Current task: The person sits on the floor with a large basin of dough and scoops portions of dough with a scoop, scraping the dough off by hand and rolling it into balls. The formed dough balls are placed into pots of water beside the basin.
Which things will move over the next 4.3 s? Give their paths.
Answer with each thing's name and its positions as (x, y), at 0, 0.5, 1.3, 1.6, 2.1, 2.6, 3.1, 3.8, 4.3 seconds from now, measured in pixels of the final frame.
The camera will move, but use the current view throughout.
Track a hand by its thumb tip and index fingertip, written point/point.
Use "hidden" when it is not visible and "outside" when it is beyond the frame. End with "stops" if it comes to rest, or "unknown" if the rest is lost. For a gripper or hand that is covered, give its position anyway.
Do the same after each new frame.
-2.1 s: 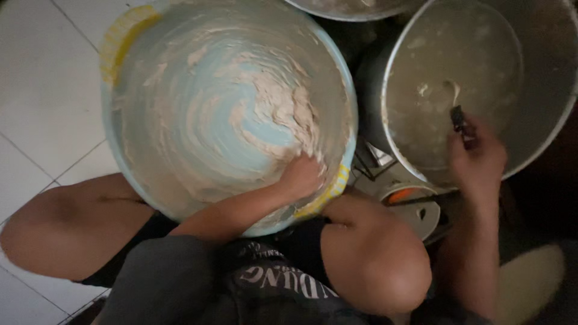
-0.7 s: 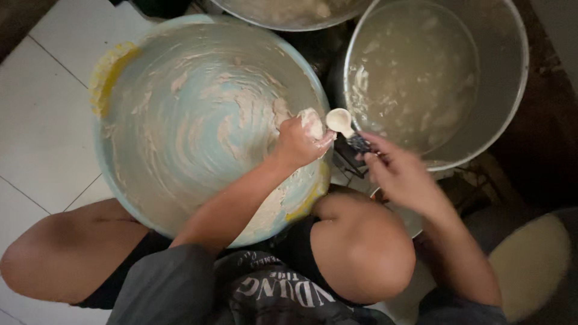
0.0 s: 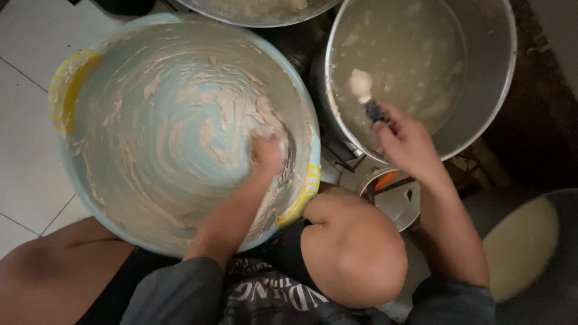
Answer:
small scoop with black handle: (368, 101) (345, 133) (390, 104) (370, 123) (319, 147) (393, 104) (328, 147) (376, 121) (328, 155)
lump of pale dough: (273, 137) (298, 133) (280, 151) (290, 124) (297, 126) (293, 135) (300, 140) (293, 143) (309, 141)
left hand: (279, 126)/(267, 128) (317, 132)/(304, 133) (294, 151)/(283, 145) (304, 128)/(299, 129) (307, 145)/(303, 135) (306, 127)/(294, 127) (316, 143)/(307, 141) (301, 138)/(298, 132) (321, 151)/(317, 143)
right hand: (379, 127)/(376, 107) (366, 159)/(361, 134) (402, 123)/(403, 99) (382, 144)/(377, 121) (341, 167)/(325, 145) (404, 122)/(404, 98) (348, 168)/(340, 143) (393, 139)/(392, 114) (347, 173)/(337, 149)

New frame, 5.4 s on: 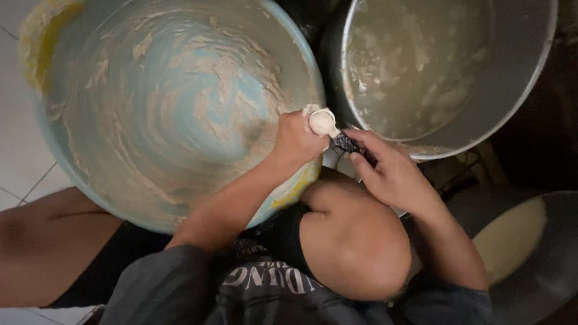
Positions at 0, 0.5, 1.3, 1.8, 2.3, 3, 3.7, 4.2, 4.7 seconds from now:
small scoop with black handle: (336, 135) (399, 92) (333, 134) (391, 97) (352, 119) (403, 85) (371, 72) (370, 64) (379, 78)
lump of pale dough: (315, 117) (274, 146) (315, 116) (298, 112) (307, 106) (228, 99) (269, 121) (297, 137) (305, 99)
left hand: (327, 130)/(323, 121) (276, 137)/(272, 141) (324, 128)/(323, 117) (297, 96)/(290, 92) (329, 113)/(322, 106) (247, 99)/(237, 100) (174, 72)/(173, 74) (299, 122)/(299, 133) (317, 97)/(319, 86)
right hand: (355, 156)/(346, 131) (409, 118)/(411, 92) (352, 155)/(342, 129) (400, 118)/(401, 89) (370, 142)/(365, 117) (405, 114)/(408, 86) (371, 96)/(378, 77) (370, 90)/(378, 66) (381, 104)/(381, 88)

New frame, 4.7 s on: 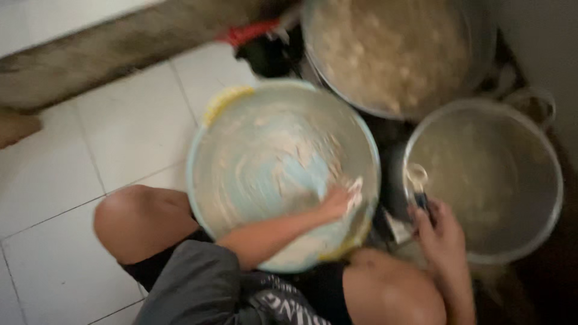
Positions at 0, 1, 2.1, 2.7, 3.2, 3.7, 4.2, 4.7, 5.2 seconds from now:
small scoop with black handle: (419, 192) (433, 208) (457, 219) (382, 220) (411, 221) (463, 209) (382, 225) (431, 212) (480, 217)
lump of pale dough: (354, 193) (308, 175) (327, 210) (356, 207) (278, 247) (339, 210) (363, 211) (310, 196) (294, 220)
left hand: (364, 195)/(368, 187) (321, 180)/(311, 170) (337, 206)/(332, 204) (366, 219)/(359, 208) (297, 247)/(293, 239) (347, 211)/(347, 202) (369, 221)/(364, 213) (312, 208)/(313, 195) (320, 146)/(318, 142)
right hand: (418, 211)/(419, 200) (442, 232)/(440, 213) (454, 240)/(465, 227) (397, 246)/(392, 219) (429, 246)/(420, 225) (463, 229)/(471, 216) (397, 252)/(394, 231) (443, 242)/(440, 223) (482, 242)/(492, 232)

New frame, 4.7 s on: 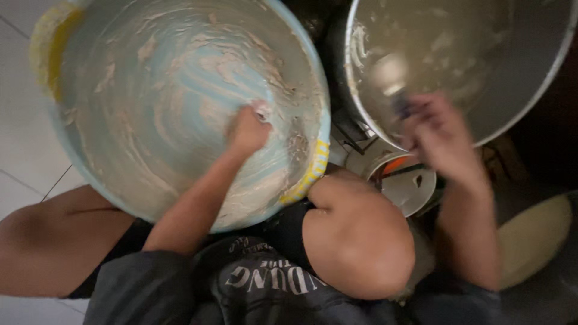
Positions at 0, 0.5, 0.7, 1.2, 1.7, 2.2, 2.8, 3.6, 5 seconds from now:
small scoop with black handle: (396, 92) (457, 74) (457, 98) (434, 97) (418, 122) (398, 117) (330, 138) (435, 75) (451, 68)
lump of pale dough: (260, 112) (254, 143) (252, 155) (246, 181) (267, 167) (289, 152) (308, 121) (300, 134) (270, 108)
left hand: (266, 125)/(264, 109) (248, 40)/(244, 33) (309, 109)/(303, 105) (258, 176)/(251, 170) (162, 103)/(158, 101) (295, 144)/(293, 141) (317, 132)/(311, 122) (305, 130)/(303, 122) (274, 102)/(265, 93)
right hand: (413, 124)/(408, 102) (459, 106)/(472, 88) (456, 126)/(467, 108) (432, 128)/(447, 108) (417, 150)/(429, 129) (399, 148)/(406, 125) (354, 161)/(342, 139) (436, 99)/(444, 80) (446, 99)/(459, 78)

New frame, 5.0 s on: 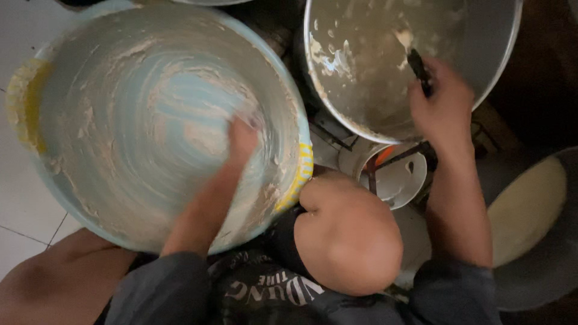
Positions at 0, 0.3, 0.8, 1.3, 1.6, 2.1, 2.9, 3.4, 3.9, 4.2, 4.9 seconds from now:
small scoop with black handle: (412, 54) (397, 86) (400, 153) hidden hidden hidden hidden hidden hidden hidden hidden
orange plastic spatula: (384, 155) (384, 155) (384, 155) (384, 155) (384, 155) (376, 153) (374, 173) (490, 193) (170, 302) outside (213, 135)
lump of pale dough: (252, 120) (272, 168) (225, 166) (196, 174) (195, 171) (181, 175) (203, 169) (216, 162) (186, 179) (191, 181) (179, 173)
left hand: (255, 113)/(245, 106) (274, 155)/(277, 153) (232, 149)/(235, 154) (198, 150)/(201, 157) (198, 151)/(193, 161) (183, 154)/(181, 166) (206, 146)/(208, 145) (222, 138)/(219, 138) (185, 164)/(189, 161) (195, 166)/(189, 158) (166, 140)/(176, 160)
right hand: (414, 84)/(422, 62) (404, 111)/(412, 90) (382, 173)/(385, 161) (306, 163)/(306, 162) (340, 161)/(336, 162) (356, 169)/(359, 167) (380, 156)/(376, 159) (506, 288)/(516, 236) outside outside (233, 154)/(233, 159)

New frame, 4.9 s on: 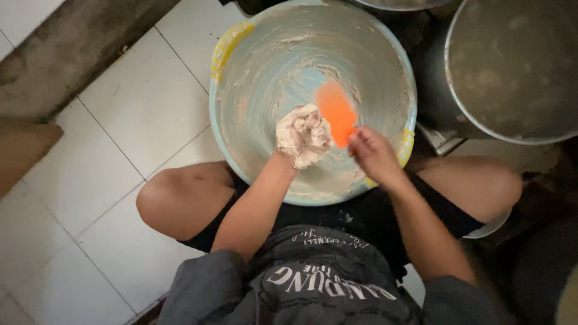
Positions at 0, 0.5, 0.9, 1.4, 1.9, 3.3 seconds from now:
orange plastic spatula: (338, 116) (356, 109) (354, 123) (330, 142) (335, 148) (352, 107)
lump of pale dough: (304, 135) (306, 136) (318, 127) (314, 125) (326, 144) (342, 116)
left hand: (306, 106)/(309, 123) (312, 106)/(314, 117) (311, 102)/(320, 104) (317, 113)/(320, 104) (318, 113)/(319, 110) (305, 118)/(323, 107)
right hand: (350, 135)/(346, 141) (356, 137)/(350, 137) (353, 142)/(349, 144) (336, 165)/(332, 167) (337, 167)/(337, 171) (347, 140)/(347, 139)

